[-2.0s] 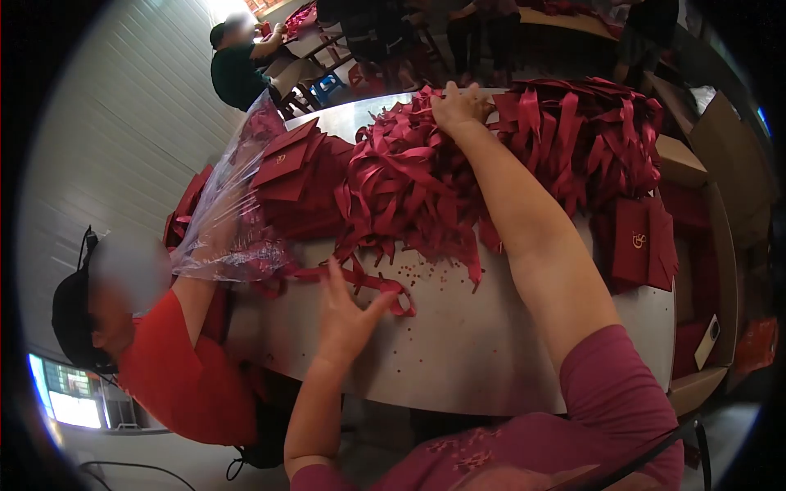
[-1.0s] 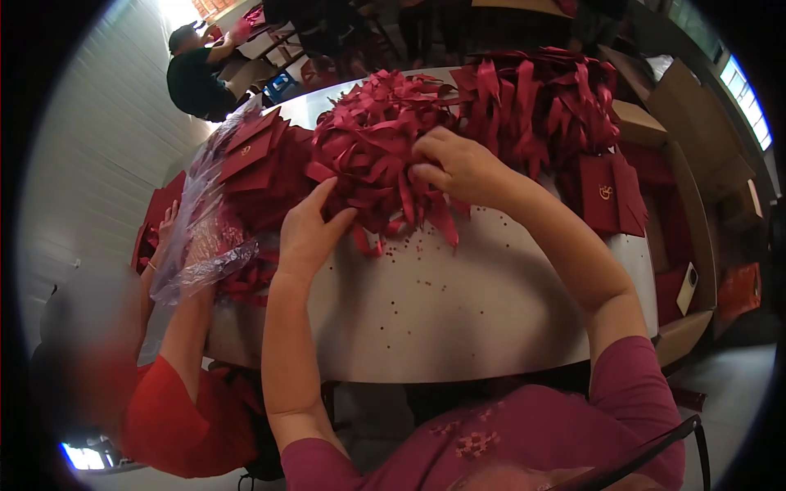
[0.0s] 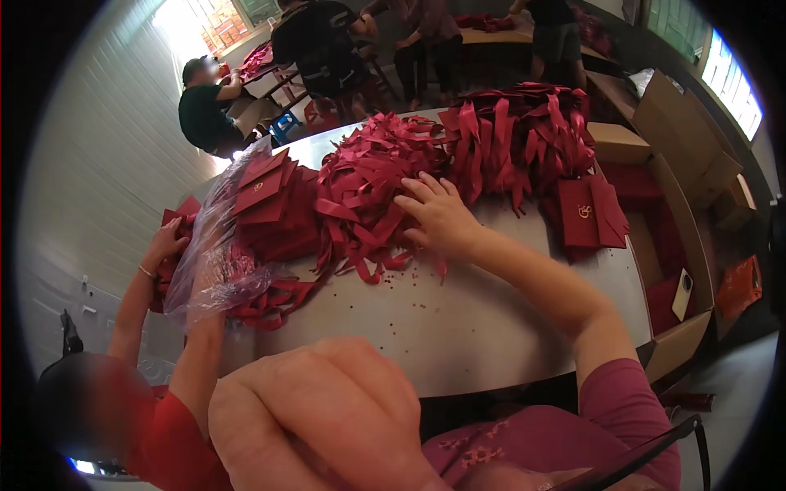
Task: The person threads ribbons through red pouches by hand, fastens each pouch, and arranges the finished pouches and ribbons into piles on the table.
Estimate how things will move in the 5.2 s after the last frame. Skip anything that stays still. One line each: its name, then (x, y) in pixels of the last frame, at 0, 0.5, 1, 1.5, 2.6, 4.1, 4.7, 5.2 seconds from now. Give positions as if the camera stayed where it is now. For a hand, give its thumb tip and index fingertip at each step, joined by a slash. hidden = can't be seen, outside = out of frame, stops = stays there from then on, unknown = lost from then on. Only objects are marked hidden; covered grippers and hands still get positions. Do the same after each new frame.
red paper pouch with gold logo: (592, 212) (592, 212) (592, 212) (593, 212) (546, 297) (539, 281) (546, 280) (548, 280)
red satin ribbon: hidden hidden hidden hidden (457, 243) (620, 303) stops
left hand: (176, 395)/(300, 488) (714, 456)/(652, 490) unknown
right hand: (414, 231)/(403, 202) (595, 314)/(601, 291) (629, 299)/(636, 282) (568, 247)/(573, 219) (464, 298)/(460, 297) (525, 254)/(521, 253) (531, 260)/(527, 253) (531, 257)/(527, 256)

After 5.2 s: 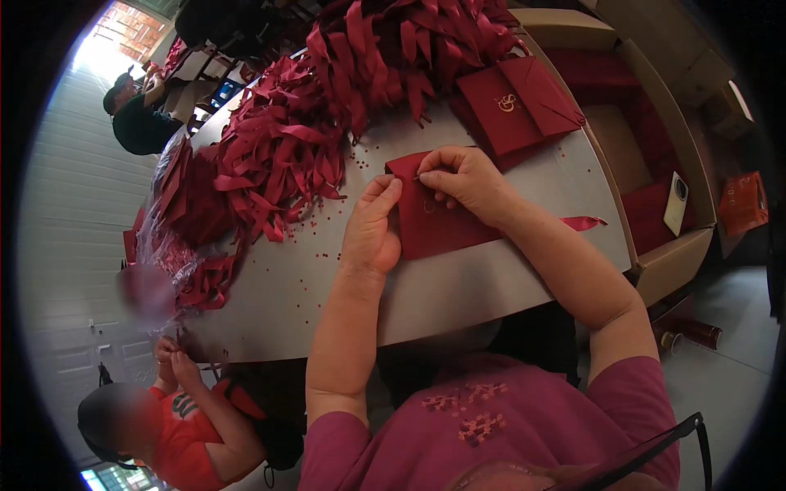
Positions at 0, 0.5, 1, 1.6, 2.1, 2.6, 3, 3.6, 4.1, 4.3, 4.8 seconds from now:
red paper pouch with gold logo: (442, 206) (441, 200) (420, 207) (437, 213) (454, 206) (461, 214) (457, 222) (427, 207) stops
red satin ribbon: (575, 223) (570, 222) (558, 228) (541, 216) (555, 210) (557, 211) (563, 204) (397, 192) (436, 196) (443, 201) (429, 144)
left hand: (393, 181)/(397, 174) (398, 183)/(397, 174) (393, 174)/(396, 173) (399, 180)/(411, 182) (408, 191)/(413, 176) (413, 197)/(418, 189) (405, 202)/(410, 201) (350, 194)/(348, 187) (394, 188)/(392, 177) (390, 180)/(389, 176) (364, 181)/(353, 177)
right hand: (423, 178)/(421, 177) (420, 176)/(420, 176) (415, 179)/(413, 174) (421, 179)/(423, 172) (431, 181)/(429, 176) (429, 187)/(431, 176) (428, 206)/(426, 184) (444, 211)/(438, 181) (473, 224)/(444, 191) (520, 232)/(498, 240) (459, 85)/(468, 72)

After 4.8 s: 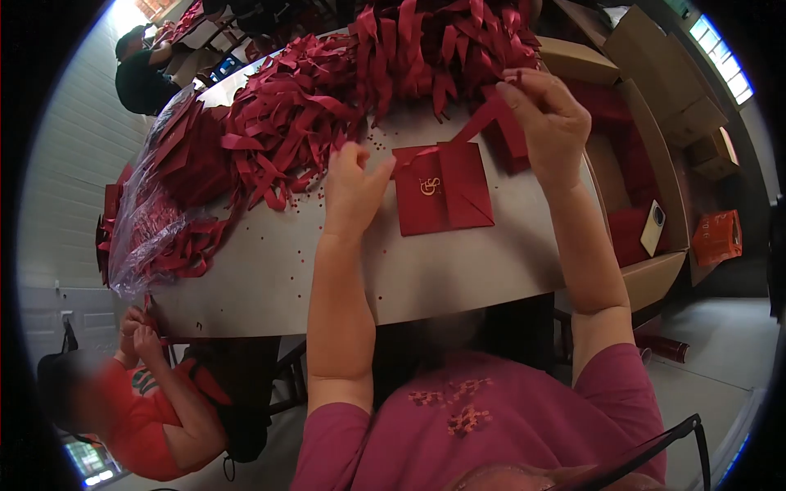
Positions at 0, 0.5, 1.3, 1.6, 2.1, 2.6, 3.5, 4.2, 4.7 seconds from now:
red paper pouch with gold logo: (442, 188) (441, 179) (455, 172) (458, 174) (464, 175) (468, 178) (461, 166) (467, 177) (467, 182)
red satin ribbon: (469, 130) (424, 150) (433, 149) (434, 151) (437, 148) (434, 153) (439, 151) (466, 169) (462, 157)
left hand: (390, 157)/(377, 152) (402, 188)/(393, 190) (411, 177)/(406, 170) (415, 177)/(411, 168) (423, 187)/(419, 166) (436, 185)/(426, 163) (426, 183)/(426, 177) (421, 200)/(430, 192) (419, 206)/(427, 203)
right hand: (506, 86)/(515, 78) (446, 183)/(443, 169) (443, 186)/(441, 179) (444, 184)/(441, 181) (446, 175)/(445, 175) (445, 176)/(443, 175) (442, 205)/(440, 199) (482, 139)/(482, 135) (476, 163)/(466, 140)

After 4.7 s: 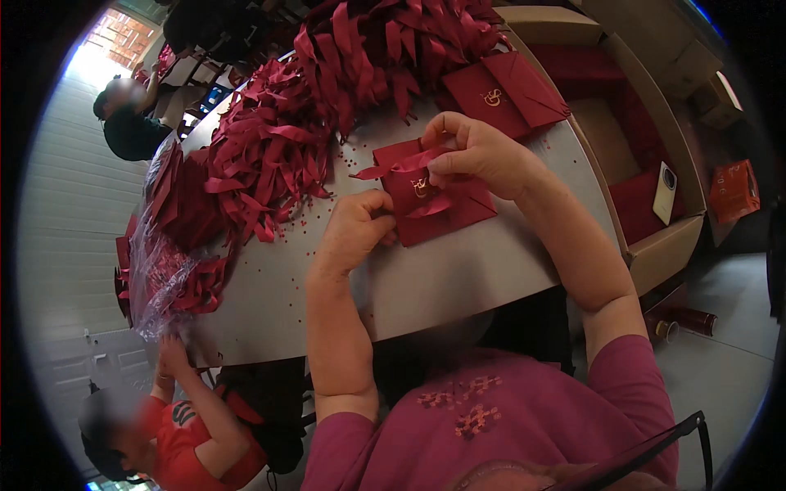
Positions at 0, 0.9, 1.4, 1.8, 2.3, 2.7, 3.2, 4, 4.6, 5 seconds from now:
red paper pouch with gold logo: (434, 189) (430, 187) (425, 180) (424, 179) (421, 181) (424, 182) (393, 188) (412, 226) (394, 228) (384, 240)
red satin ribbon: (424, 162) (404, 152) (397, 157) (399, 155) (391, 167) (376, 186) (342, 207) (322, 264) (306, 247) (304, 232)
left hand: (391, 221)/(399, 216) (391, 217)/(396, 214) (340, 199)/(338, 198) (359, 183)/(355, 177) (342, 196)/(337, 192) (317, 209)/(312, 203) (290, 239)/(285, 235) (290, 285)/(293, 280) (375, 226)/(358, 228) (368, 212)/(359, 220)
right hand: (435, 169)/(424, 144) (430, 148)/(412, 124) (427, 148)/(409, 123) (427, 147)/(413, 124) (416, 158)/(408, 134) (408, 169)/(405, 141) (402, 234)/(379, 190) (360, 174)/(356, 164) (348, 172)/(328, 158) (248, 241)/(245, 234)

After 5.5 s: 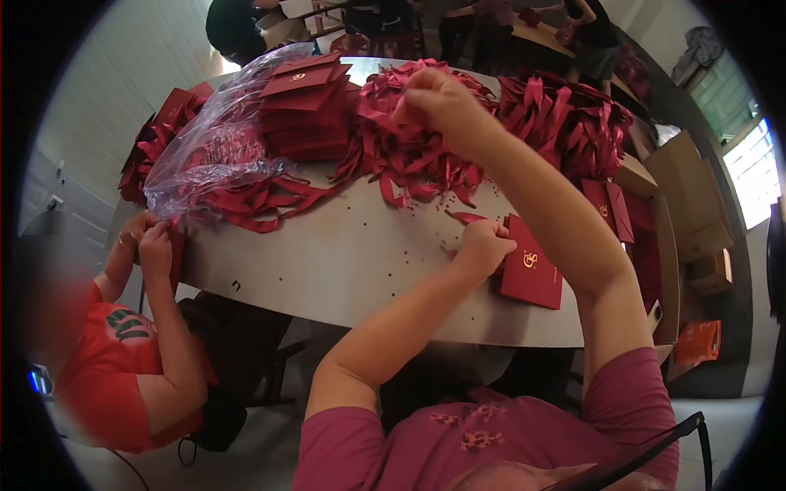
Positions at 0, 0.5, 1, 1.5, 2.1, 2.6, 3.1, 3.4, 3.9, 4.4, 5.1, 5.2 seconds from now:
red paper pouch with gold logo: (533, 263) (539, 263) (556, 269) (558, 267) (554, 268) (559, 272) (564, 272) (566, 269) (562, 264) (553, 265) (535, 260) (531, 259)
red satin ribbon: (467, 220) (471, 215) (536, 282) stops
red satin ribbon: (395, 133) (679, 248) (601, 287) (602, 281) (595, 287) (596, 283) (601, 280) (603, 285) (601, 278) (600, 277) (559, 253) (566, 256)
left hand: (512, 246)/(508, 242) (516, 240)/(517, 230) (530, 240)/(530, 238) (532, 239)/(533, 231) (532, 241)/(533, 237) (532, 234)/(534, 236) (541, 245)/(538, 247) (544, 248)/(543, 246) (539, 246)/(542, 244) (528, 248)/(528, 249) (492, 226)/(489, 229) (486, 226)/(482, 228)
right hand: (404, 92)/(403, 94) (681, 170)/(676, 161) (543, 240)/(543, 234) (543, 242)/(548, 239) (539, 242)/(540, 238) (543, 245)/(545, 241) (551, 261)/(553, 256) (555, 249)/(556, 246) (550, 247)/(553, 247) (540, 258)/(541, 250) (603, 283)/(597, 270) (618, 291)/(614, 283)

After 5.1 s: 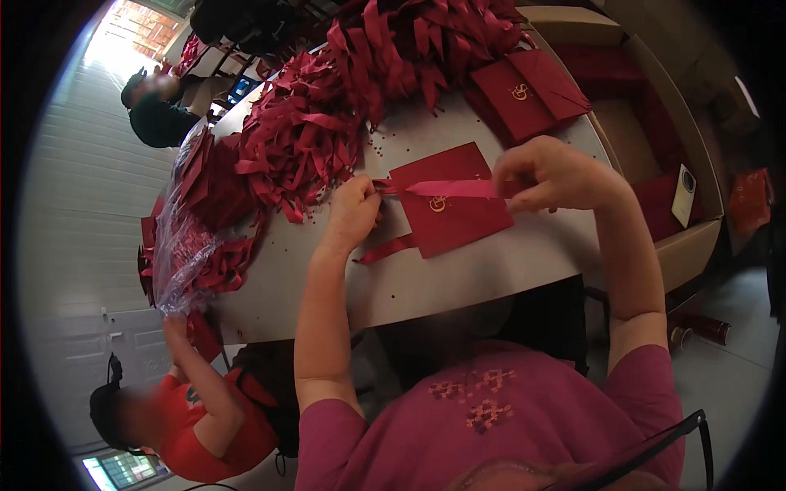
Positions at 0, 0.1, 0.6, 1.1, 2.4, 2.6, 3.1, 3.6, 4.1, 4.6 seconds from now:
red paper pouch with gold logo: (451, 200) (450, 199) (455, 198) (455, 198) (443, 186) (444, 185) (445, 178) (449, 171) (449, 177) (449, 183)
red satin ribbon: (452, 189) (463, 188) (431, 176) (437, 159) (423, 167) (422, 167) (428, 158) (430, 162) (436, 163) (438, 171)
left hand: (377, 195)/(373, 201) (375, 197)/(371, 202) (378, 175)/(383, 179) (432, 168)/(438, 173) (415, 201)/(407, 189) (421, 202)/(412, 186) (412, 195)/(410, 195) (419, 202)/(416, 195) (422, 214)/(429, 200) (416, 217)/(429, 208)
right hand: (519, 205)/(504, 190) (549, 209)/(535, 199) (450, 132)/(435, 124) (455, 161)/(444, 151) (446, 190)/(444, 186) (445, 192)/(444, 192) (439, 202)/(439, 194) (441, 217)/(435, 210) (440, 207)/(436, 202) (459, 168)/(465, 162)

